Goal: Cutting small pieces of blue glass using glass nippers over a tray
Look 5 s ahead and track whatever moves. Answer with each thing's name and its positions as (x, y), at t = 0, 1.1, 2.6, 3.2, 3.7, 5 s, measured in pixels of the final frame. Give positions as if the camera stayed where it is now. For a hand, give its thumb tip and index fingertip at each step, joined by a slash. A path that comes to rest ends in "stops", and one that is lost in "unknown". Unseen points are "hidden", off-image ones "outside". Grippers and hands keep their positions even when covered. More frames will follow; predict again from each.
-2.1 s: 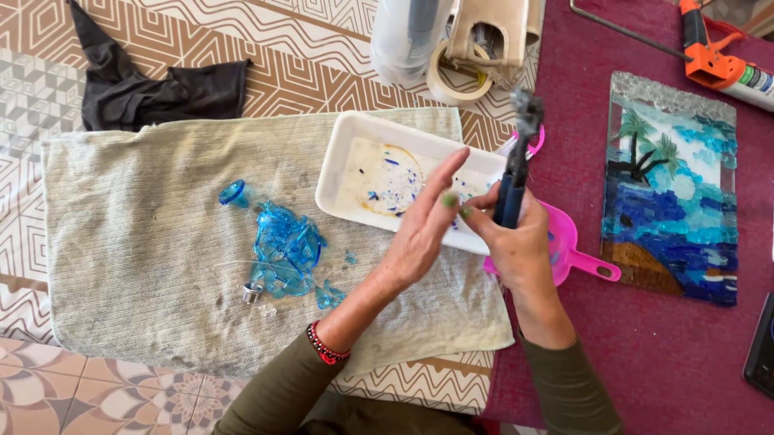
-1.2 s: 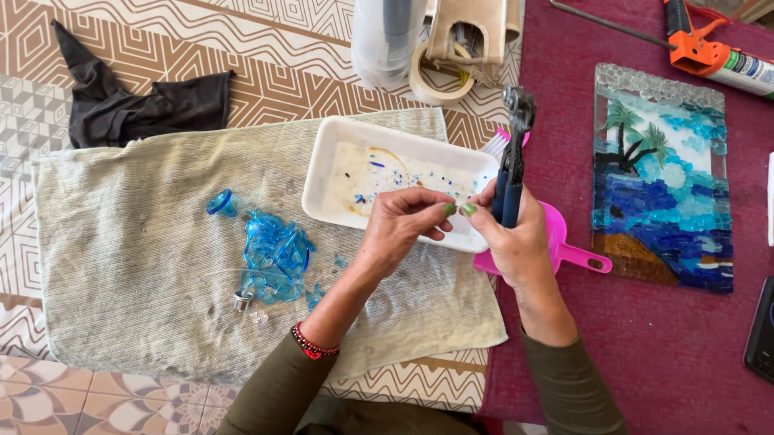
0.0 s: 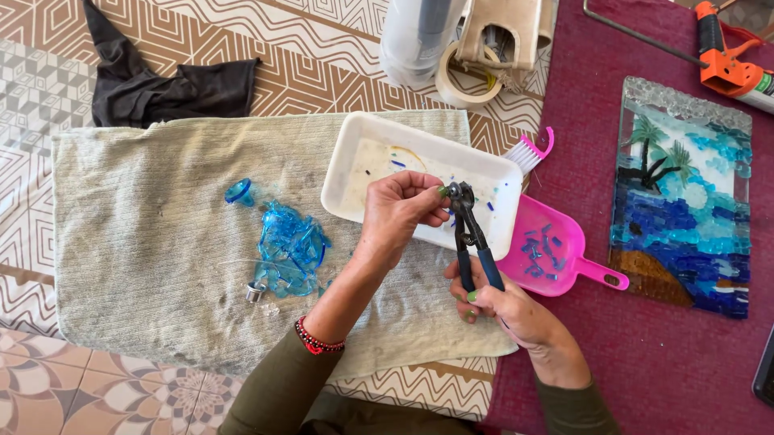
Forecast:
glass nippers with blue handles: (469, 232) (469, 231) (476, 232) (472, 232) (475, 230) (485, 229)
right hand: (469, 299)/(448, 275) (471, 298)/(453, 281) (479, 298)/(462, 276) (477, 299)/(458, 281) (480, 294)/(467, 284) (483, 294)/(466, 272)

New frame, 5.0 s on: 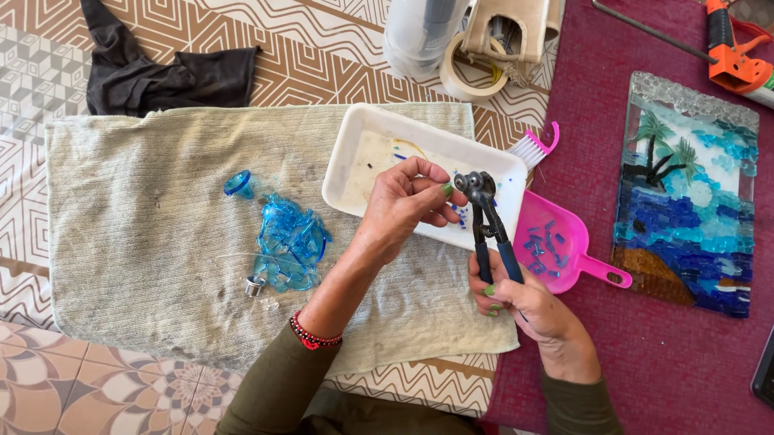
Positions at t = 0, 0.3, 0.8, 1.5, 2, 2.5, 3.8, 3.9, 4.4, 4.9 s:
glass nippers with blue handles: (489, 225) (529, 213) (680, 220) (533, 230) (497, 238) (578, 215) (519, 234) (514, 236) (495, 233) (474, 237)
small blue glass shard: hidden hidden hidden hidden hidden hidden hidden hidden (417, 237) (425, 208)
left hand: (449, 190)/(447, 180) (446, 185)/(444, 178) (553, 245)/(564, 235) (288, 246)/(296, 243) (362, 258)/(346, 273) (406, 244)/(400, 255) (338, 287)/(337, 299) (355, 280)/(355, 284) (411, 247)/(405, 236) (424, 212)/(423, 201)
right hand: (485, 291)/(468, 269) (514, 286)/(498, 253) (619, 292)/(601, 259) (516, 307)/(495, 272) (486, 311)/(469, 280) (541, 295)/(524, 259) (504, 312)/(484, 278) (502, 310)/(481, 276) (486, 312)/(469, 274) (473, 312)/(454, 282)

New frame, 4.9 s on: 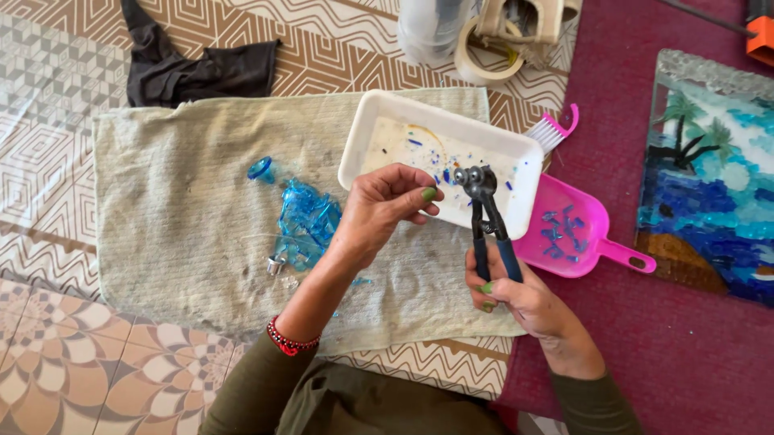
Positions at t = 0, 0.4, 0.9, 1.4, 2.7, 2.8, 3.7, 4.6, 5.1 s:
glass nippers with blue handles: (486, 220) (486, 219) (486, 219) (476, 227) (467, 231) stops
small blue glass shard: (437, 190) (438, 180) (441, 176) (449, 177) (440, 187) (439, 187) (442, 190) (437, 192) (437, 193)
left hand: (435, 193)/(434, 183) (434, 184)/(433, 174) (436, 180)/(436, 169) (447, 182)/(441, 180) (438, 194)/(436, 194) (437, 193)/(435, 193) (436, 197)/(437, 198) (432, 203)/(429, 197) (432, 203)/(428, 199)
right hand: (486, 293)/(467, 265) (485, 291)/(466, 263) (485, 290)/(465, 262) (471, 293)/(457, 271) (466, 296)/(454, 280) (467, 296)/(455, 281) (463, 298)/(450, 282) (465, 300)/(456, 290) (467, 302)/(458, 291)

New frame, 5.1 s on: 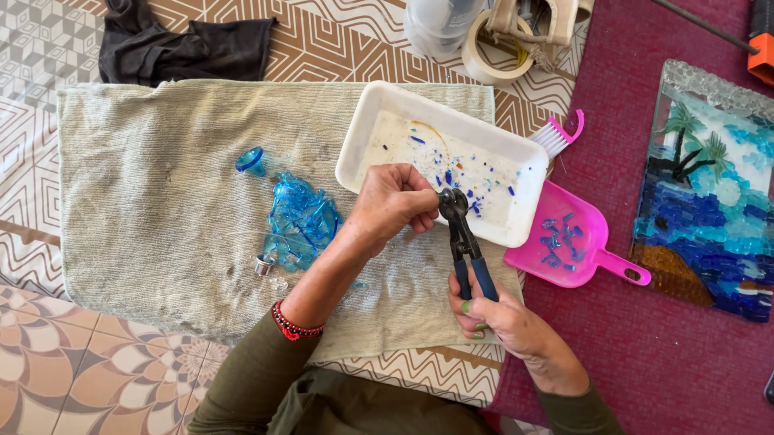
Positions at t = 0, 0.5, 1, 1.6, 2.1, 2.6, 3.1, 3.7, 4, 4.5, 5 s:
glass nippers with blue handles: (462, 238) (468, 235) (469, 236) (464, 239) (464, 238) (464, 240) (464, 239) (485, 226) stops
small blue glass shard: (439, 195) (443, 193) (439, 191) (437, 195) (437, 194) (437, 195) (437, 194) (446, 176) (448, 177) (451, 178) (442, 182)
left hand: (433, 204)/(430, 200) (440, 200)/(438, 198) (434, 191)/(435, 191) (432, 200)/(434, 198) (431, 200)/(433, 199) (432, 200)/(433, 198) (433, 199)/(434, 198) (443, 181)/(446, 170) (444, 181)/(440, 173) (449, 181)/(447, 175) (438, 189)/(450, 171)
right hand: (464, 308)/(454, 295) (471, 307)/(456, 288) (475, 309)/(455, 286) (473, 312)/(453, 289) (473, 312)/(455, 295) (475, 319)/(450, 290) (469, 311)/(453, 295) (483, 296)/(466, 276) (483, 301)/(464, 278) (483, 301)/(462, 276) (479, 305)/(459, 277)

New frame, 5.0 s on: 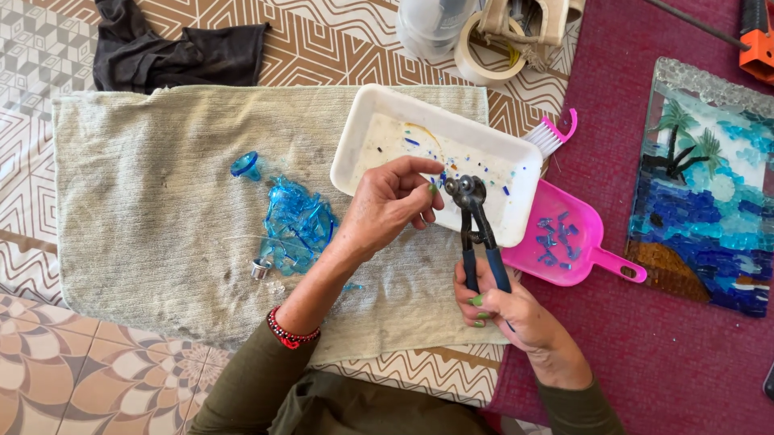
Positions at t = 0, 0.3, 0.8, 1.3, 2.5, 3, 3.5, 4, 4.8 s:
glass nippers with blue handles: (475, 227) (463, 234) (462, 235) (460, 235) (461, 234) (474, 226) (472, 228) (476, 228) (468, 232)
left hand: (432, 190)/(444, 172) (427, 197)/(433, 188) (430, 200)/(434, 194) (429, 201)/(434, 199) (431, 199)/(435, 194) (437, 195)/(438, 172) (441, 197)/(443, 180) (439, 196)/(435, 179) (441, 191)/(436, 187)
right hand: (475, 305)/(455, 277) (467, 311)/(447, 281) (464, 311)/(448, 283) (460, 306)/(445, 287) (459, 302)/(451, 286) (471, 297)/(460, 279) (470, 304)/(454, 279) (476, 305)/(454, 276) (471, 312)/(449, 280)

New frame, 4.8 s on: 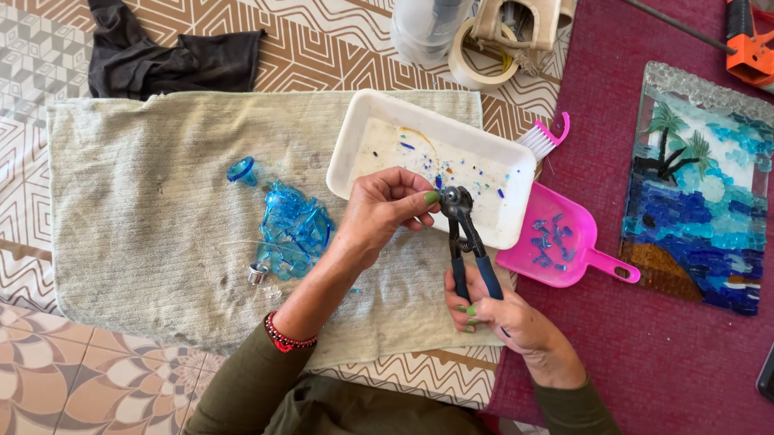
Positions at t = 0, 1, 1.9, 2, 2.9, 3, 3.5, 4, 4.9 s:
right hand: (468, 315)/(446, 284) (462, 306)/(449, 291) (462, 308)/(444, 287) (461, 307)/(444, 288) (460, 306)/(451, 292) (460, 305)/(452, 292) (473, 307)/(457, 285) (472, 315)/(450, 292) (475, 300)/(460, 283)

